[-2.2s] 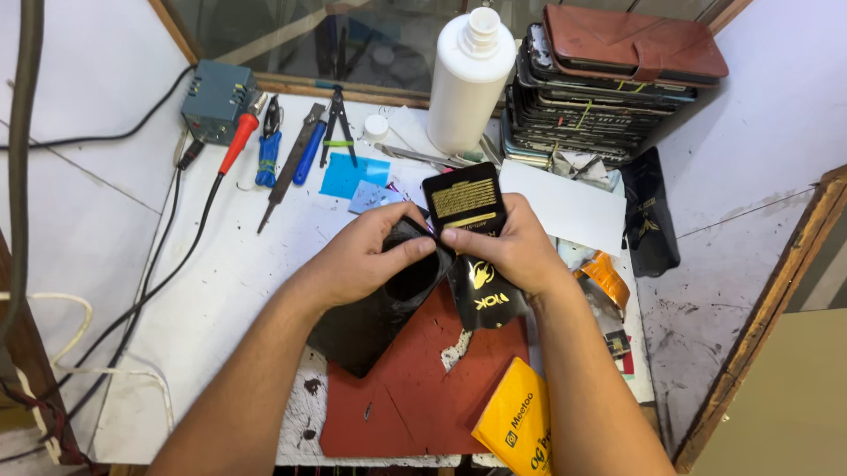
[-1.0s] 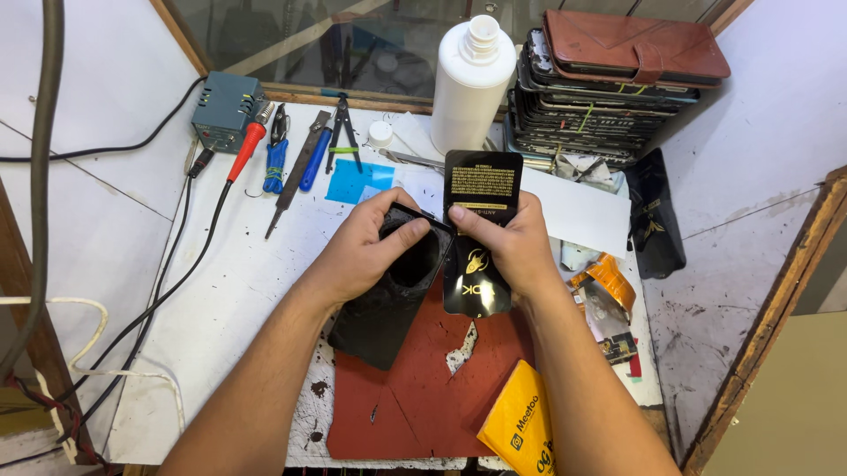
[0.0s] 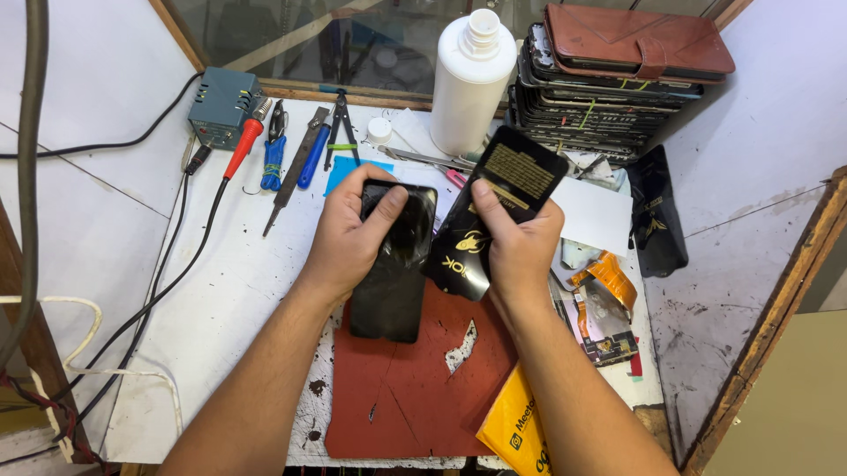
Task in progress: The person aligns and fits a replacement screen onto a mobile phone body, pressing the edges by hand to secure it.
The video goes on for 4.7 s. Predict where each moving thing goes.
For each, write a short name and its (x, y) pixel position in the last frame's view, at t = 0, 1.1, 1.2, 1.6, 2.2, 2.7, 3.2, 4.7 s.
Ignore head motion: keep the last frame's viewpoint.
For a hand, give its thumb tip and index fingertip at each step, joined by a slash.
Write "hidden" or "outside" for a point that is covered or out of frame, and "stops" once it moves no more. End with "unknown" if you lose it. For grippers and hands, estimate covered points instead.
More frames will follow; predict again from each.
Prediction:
black mobile phone: (392, 262) (391, 243) (391, 247) (392, 247) (395, 256) (401, 264) (409, 278) (410, 283)
black plastic sheet with gold print: (492, 216) (457, 236) (456, 236) (459, 236) (464, 235) (474, 228) (496, 218) (498, 225)
left hand: (402, 193)/(402, 196) (377, 175)/(379, 179) (381, 177)/(381, 182) (390, 177)/(385, 182) (401, 190)/(395, 192) (413, 198)/(404, 199) (428, 214)/(421, 217) (431, 218)/(426, 222)
right hand: (481, 185)/(481, 181) (434, 213)/(434, 210) (434, 214)/(436, 209) (437, 211)/(436, 206) (442, 210)/(442, 205) (456, 200)/(458, 195) (477, 191)/(480, 185) (468, 205)/(474, 196)

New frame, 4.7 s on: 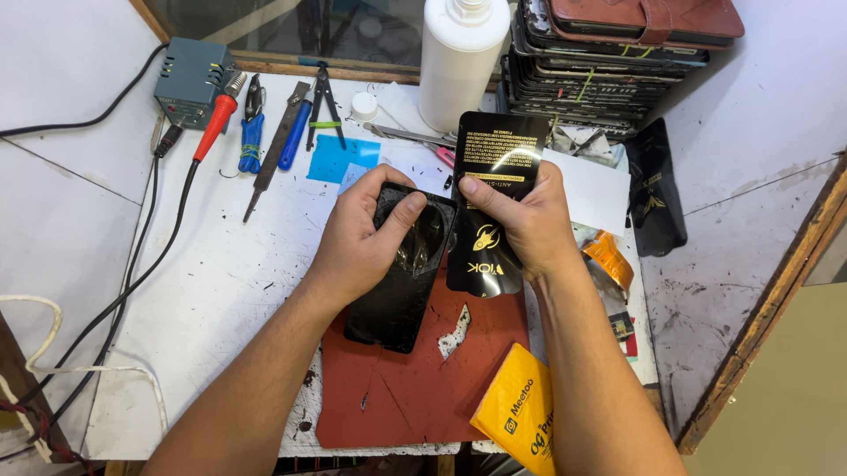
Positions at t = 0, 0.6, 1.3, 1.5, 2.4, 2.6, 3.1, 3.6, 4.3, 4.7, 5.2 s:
black mobile phone: (401, 267) (398, 264) (392, 261) (392, 261) (374, 286) (376, 284) (374, 287) (368, 288) (351, 265) (351, 249) (369, 266)
black plastic sheet with gold print: (494, 205) (491, 203) (480, 212) (480, 214) (479, 249) (478, 247) (479, 249) (471, 247) (470, 233) (458, 190) (462, 205)
left hand: (422, 198)/(417, 203) (416, 191)/(413, 199) (408, 187)/(404, 195) (407, 186)/(402, 193) (422, 227)/(417, 226) (424, 223)/(419, 221) (423, 229)/(420, 230) (418, 222)/(413, 221) (377, 214)/(373, 211) (366, 182)/(366, 179) (396, 193)/(394, 191)
right hand: (462, 184)/(468, 174) (460, 183)/(465, 176) (449, 196)/(451, 180) (448, 199)/(449, 180) (442, 209)/(438, 199) (442, 203)/(438, 197) (442, 216)/(439, 205) (434, 212)/(428, 200) (459, 188)/(450, 185) (514, 139)/(478, 161) (449, 213)/(443, 177)

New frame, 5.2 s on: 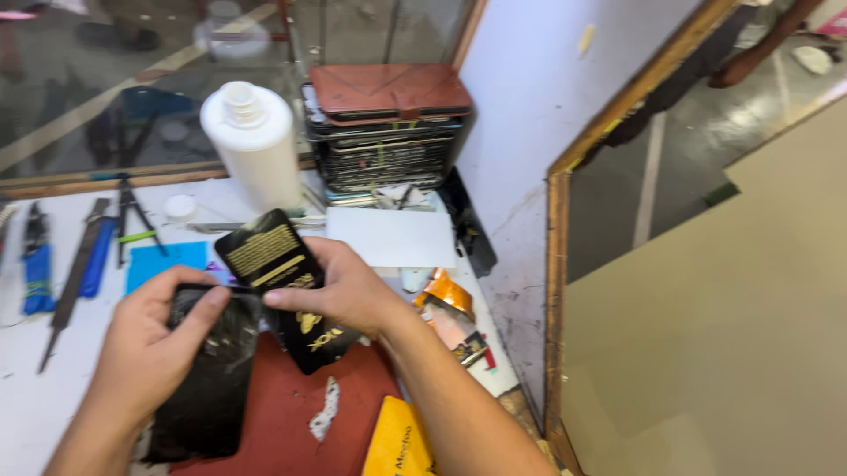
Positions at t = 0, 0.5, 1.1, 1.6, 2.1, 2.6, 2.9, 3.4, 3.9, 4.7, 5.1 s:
black mobile phone: (206, 377) (216, 400) (197, 405) (193, 410) (193, 410) (209, 388) (199, 408) (213, 387) (219, 383) (210, 393) (205, 398)
black plastic sheet with gold print: (287, 291) (309, 321) (291, 322) (295, 324) (293, 325) (295, 309) (296, 322) (292, 307) (292, 308) (296, 315) (299, 319)
left hand: (221, 295)/(222, 292) (250, 320)/(247, 317) (228, 317)/(227, 317) (235, 322)/(230, 319) (239, 330)/(238, 323) (236, 313)/(228, 311) (245, 323)/(242, 318) (235, 310)/(234, 310) (223, 302)/(216, 302) (239, 316)/(234, 315) (242, 319)/(235, 320)
right hand: (273, 304)/(263, 269) (285, 325)/(277, 299) (268, 318)/(261, 298) (272, 315)/(266, 297) (272, 324)/(261, 301) (268, 310)/(265, 290) (271, 322)/(263, 298) (270, 303)/(269, 291) (271, 301)/(269, 280) (269, 314)/(266, 295) (270, 314)/(264, 294)

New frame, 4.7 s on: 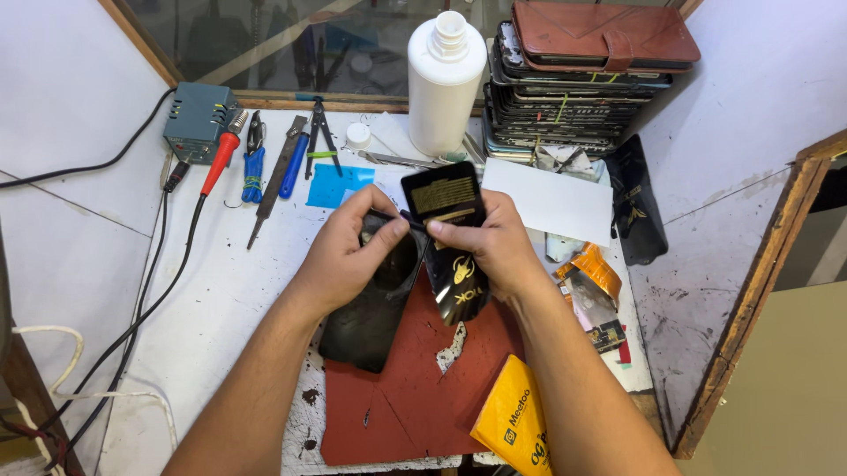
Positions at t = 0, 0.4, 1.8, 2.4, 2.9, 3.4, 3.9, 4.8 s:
black mobile phone: (372, 291) (368, 294) (376, 283) (375, 280) (378, 274) (379, 261) (376, 255) (374, 256)
black plastic sheet with gold print: (453, 242) (455, 246) (453, 230) (453, 227) (455, 225) (457, 217) (460, 218) (442, 233)
left hand: (407, 229)/(401, 227) (409, 232)/(401, 232) (394, 207)/(389, 212) (393, 204)/(388, 212) (392, 203)/(387, 207) (374, 189)/(373, 194) (361, 182)/(361, 188) (354, 175)/(362, 192)
right hand: (429, 234)/(428, 216) (430, 235)/(427, 215) (436, 209)/(434, 193) (436, 210)/(436, 196) (435, 209)/(436, 194) (442, 195)/(440, 178) (446, 195)/(447, 181) (412, 231)/(409, 206)

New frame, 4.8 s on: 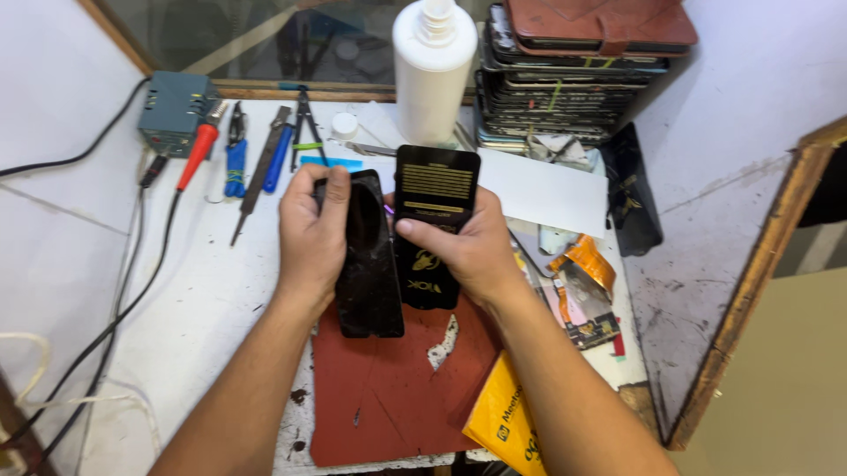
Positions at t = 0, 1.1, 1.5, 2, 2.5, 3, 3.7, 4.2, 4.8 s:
left hand: (340, 168)/(349, 186) (362, 179)/(355, 200) (358, 176)/(355, 197) (363, 181)/(356, 200) (355, 177)/(350, 198) (357, 179)/(350, 199) (360, 182)/(355, 198) stops
right hand: (401, 227)/(398, 200) (411, 216)/(411, 198) (410, 220)/(411, 196) (411, 219)/(418, 179) (402, 224)/(418, 155) (408, 226)/(432, 140) (401, 224)/(418, 172) (404, 224)/(427, 165) (408, 222)/(438, 159)

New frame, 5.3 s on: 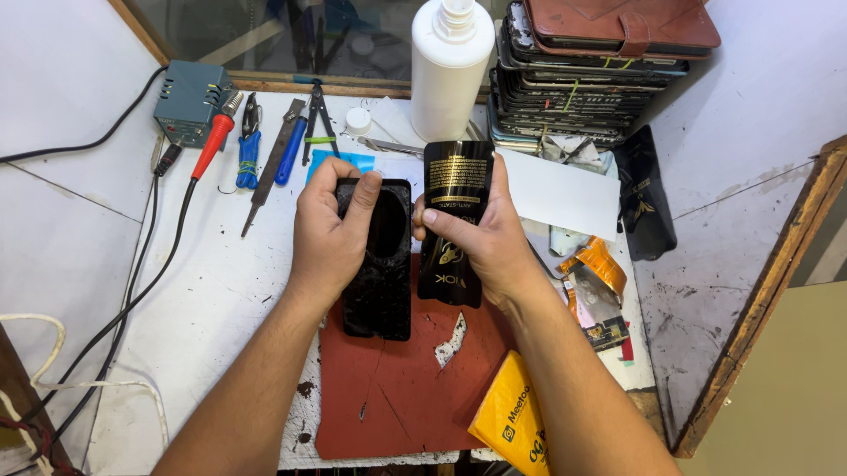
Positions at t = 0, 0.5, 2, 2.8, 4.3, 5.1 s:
black plastic sheet with gold print: (454, 223) (464, 219) (454, 228) (459, 237) stops
left hand: (377, 175)/(369, 192) (369, 173)/(363, 190) (386, 180)/(375, 195) (399, 195)/(383, 210) (391, 185)/(384, 204) (403, 200)/(385, 212)
right hand: (423, 216)/(454, 154) (430, 209)/(451, 162) (438, 197)/(436, 184) (436, 209)/(435, 195) (441, 200)/(440, 188) (435, 215)/(432, 200)

